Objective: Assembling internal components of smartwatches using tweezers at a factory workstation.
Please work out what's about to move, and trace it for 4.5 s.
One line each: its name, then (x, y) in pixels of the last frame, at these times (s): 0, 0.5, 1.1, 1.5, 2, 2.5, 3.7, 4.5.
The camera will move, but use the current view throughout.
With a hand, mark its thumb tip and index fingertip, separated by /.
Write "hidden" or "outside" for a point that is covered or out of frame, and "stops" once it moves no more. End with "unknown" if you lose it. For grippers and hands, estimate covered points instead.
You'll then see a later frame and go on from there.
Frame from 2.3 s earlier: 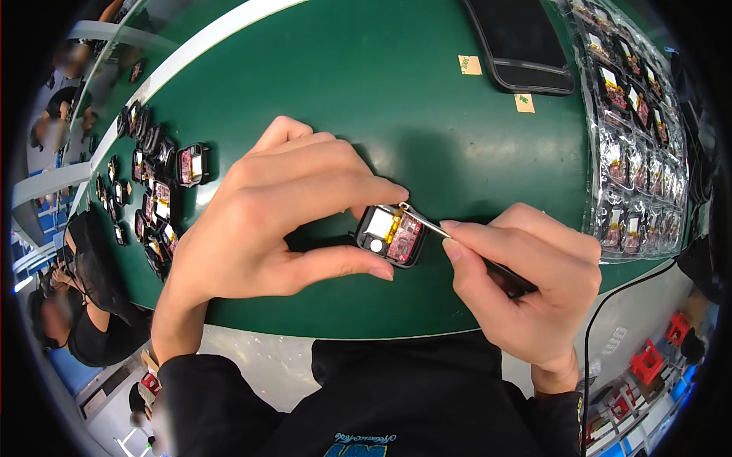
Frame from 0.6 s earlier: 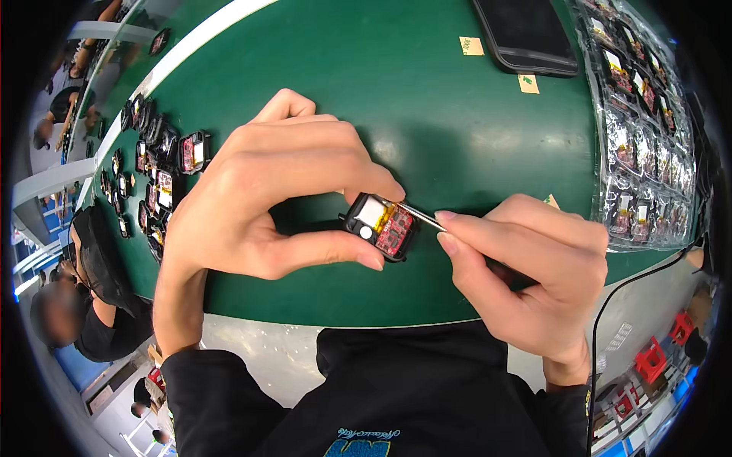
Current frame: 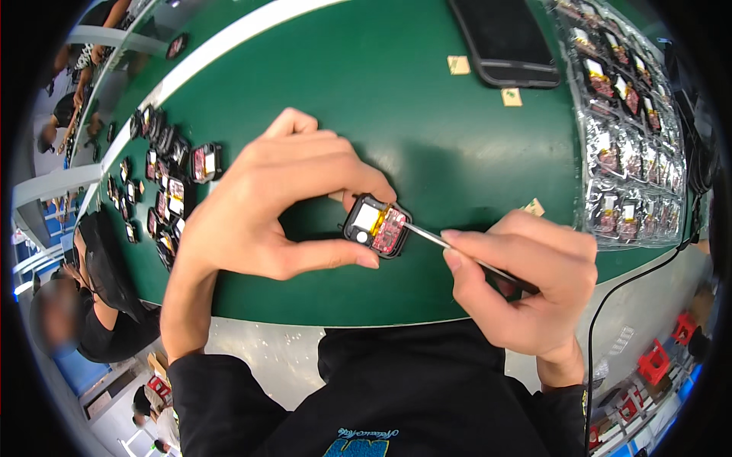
metal tweezers: (471, 258) (447, 291) (454, 287) (455, 282) (470, 268) (477, 257) (451, 236) (454, 247)
open black smartwatch case: (377, 225) (492, 54) outside stops
open black smartwatch case: (176, 47) (176, 47) (176, 47) (212, 20) (390, 182) (390, 185) (395, 226) (383, 237)
left hand: (364, 269)/(380, 200) (485, 98)/(494, 27) outside (231, 38)/(224, 15) (369, 243)/(373, 115) (368, 230)/(374, 157) (385, 278)/(384, 192) (376, 292)/(378, 204)
right hand: (461, 255)/(457, 238) (433, 295)/(428, 277) (440, 294)/(439, 272) (440, 283)/(438, 263) (452, 266)/(451, 239) (463, 256)/(465, 226) (462, 241)/(452, 213) (457, 244)/(444, 225)

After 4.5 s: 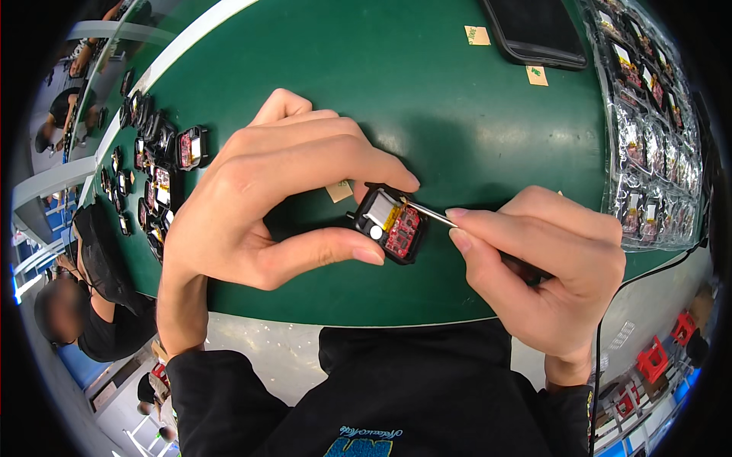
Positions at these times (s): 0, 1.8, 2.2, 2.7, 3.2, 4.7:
metal tweezers: (471, 236) (448, 271) (454, 270) (482, 259) (498, 254) (471, 226)
open black smartwatch case: (390, 223) hidden (666, 72) stops
open black smartwatch case: hidden hidden (144, 50) (358, 127) (392, 152) (402, 213)
right hand: (475, 233)/(461, 211) (437, 281)/(431, 262) (442, 274)/(438, 255) (461, 256)/(461, 232) (477, 247)/(480, 217) (477, 233)/(470, 201)

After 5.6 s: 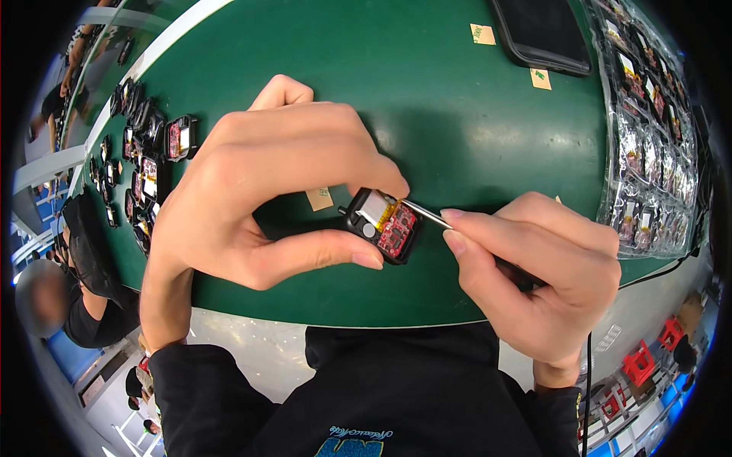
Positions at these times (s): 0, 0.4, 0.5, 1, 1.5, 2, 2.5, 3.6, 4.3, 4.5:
metal tweezers: (471, 242) (476, 242) (494, 249) (445, 265) (428, 253) (448, 266) (479, 265) (472, 232) (458, 224) (461, 229)
open black smartwatch case: (382, 225) (377, 215) (383, 207) outside hidden hidden hidden hidden hidden hidden
open black smartwatch case: (125, 51) (125, 51) (125, 51) (125, 51) (125, 51) hidden hidden (385, 212) (382, 210) (375, 216)
left hand: (365, 284)/(376, 186) (362, 266)/(378, 178) (367, 254)/(387, 169) (592, 44)/outside unknown
right hand: (469, 237)/(455, 214) (475, 238)/(461, 214) (480, 243)/(478, 221) (431, 275)/(423, 255) (417, 266)/(410, 246) (435, 268)/(432, 245) (459, 262)/(459, 241) (463, 229)/(461, 209) (464, 227)/(455, 202) (467, 231)/(456, 205)

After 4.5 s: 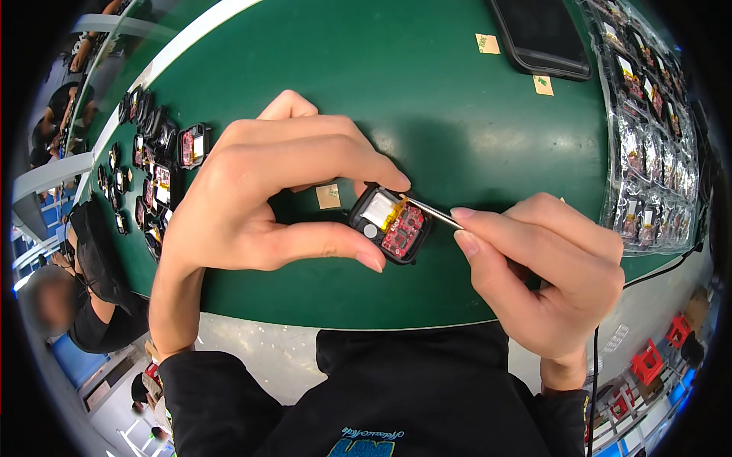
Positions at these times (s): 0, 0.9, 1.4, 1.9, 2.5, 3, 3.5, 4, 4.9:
metal tweezers: (471, 233) (469, 243) (440, 306) (424, 268) (447, 277) (473, 262) (499, 259) (490, 256) (455, 234)
open black smartwatch case: (389, 223) (387, 232) (373, 198) hidden (690, 108) (690, 108) hidden hidden hidden
open black smartwatch case: (193, 145) (193, 145) (193, 145) (193, 145) (193, 145) (246, 145) (357, 184) (385, 225) (392, 225)
left hand: (362, 287)/(383, 180) (367, 294)/(386, 198) (359, 230)/(377, 160) unknown
right hand: (477, 235)/(466, 210) (474, 240)/(461, 219) (436, 313)/(432, 300) (424, 282)/(415, 263) (437, 287)/(431, 269) (455, 261)/(454, 241) (478, 250)/(484, 225) (477, 248)/(474, 226) (467, 238)/(459, 213)

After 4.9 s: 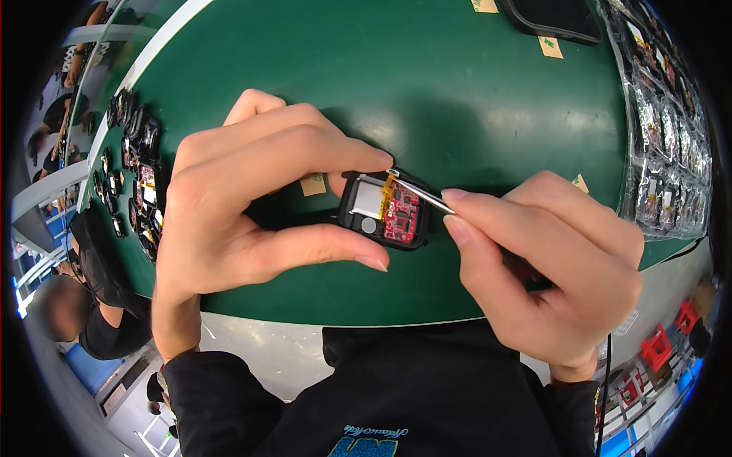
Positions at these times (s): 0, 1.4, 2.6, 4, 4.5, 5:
metal tweezers: (460, 217) (441, 224) (454, 222) (455, 240) (493, 252) (439, 258)
open black smartwatch case: (385, 210) (396, 200) (378, 216) (365, 237) (385, 217) hidden
left hand: (361, 285)/(364, 156) (369, 263)/(346, 144) (361, 286)/(365, 163) (351, 303)/(360, 193) (357, 251)/(375, 166) unknown
right hand: (473, 222)/(463, 194) (450, 234)/(455, 197) (471, 234)/(462, 205) (468, 240)/(452, 216) (489, 255)/(493, 234) (438, 268)/(434, 252)

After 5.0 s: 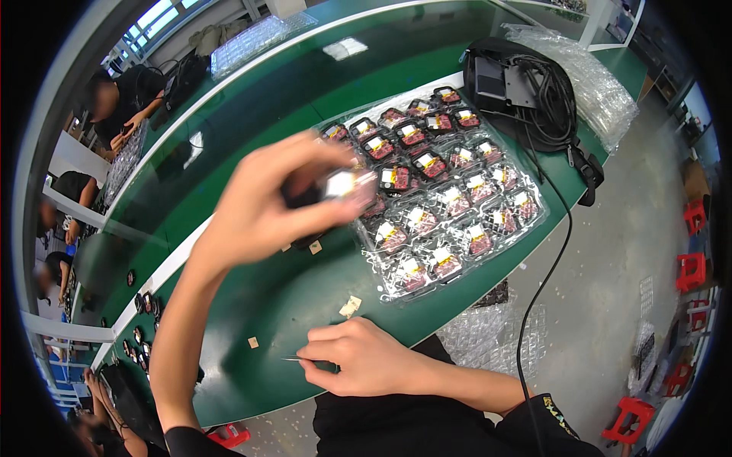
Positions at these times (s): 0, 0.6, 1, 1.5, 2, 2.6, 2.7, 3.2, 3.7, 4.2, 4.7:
metal tweezers: (309, 361) (319, 358) (318, 357) (324, 348) (322, 350) (319, 350) (319, 351) (323, 332) (316, 331) (306, 329) (308, 333)
open black smartwatch case: (130, 278) (130, 278) (130, 278) (248, 233) (250, 237) (254, 298) (258, 298) (277, 336) (277, 338) (275, 336) (268, 341)
left hand: (350, 222)/(346, 170) (255, 202)/(259, 186) (138, 274)/(135, 266) (241, 310)/(236, 287) (261, 252)/(253, 225) (253, 317)/(247, 278) (263, 320)/(253, 283) (284, 364)/(271, 322) (283, 370)/(270, 323) (282, 371)/(268, 320) (272, 376)/(267, 325)
right hand: (309, 365)/(306, 359) (316, 363)/(310, 355) (314, 361)/(308, 352) (317, 348)/(308, 339) (314, 353)/(305, 341) (314, 352)/(304, 341) (314, 352)/(304, 340) (319, 334)/(307, 326) (319, 330)/(303, 321) stops

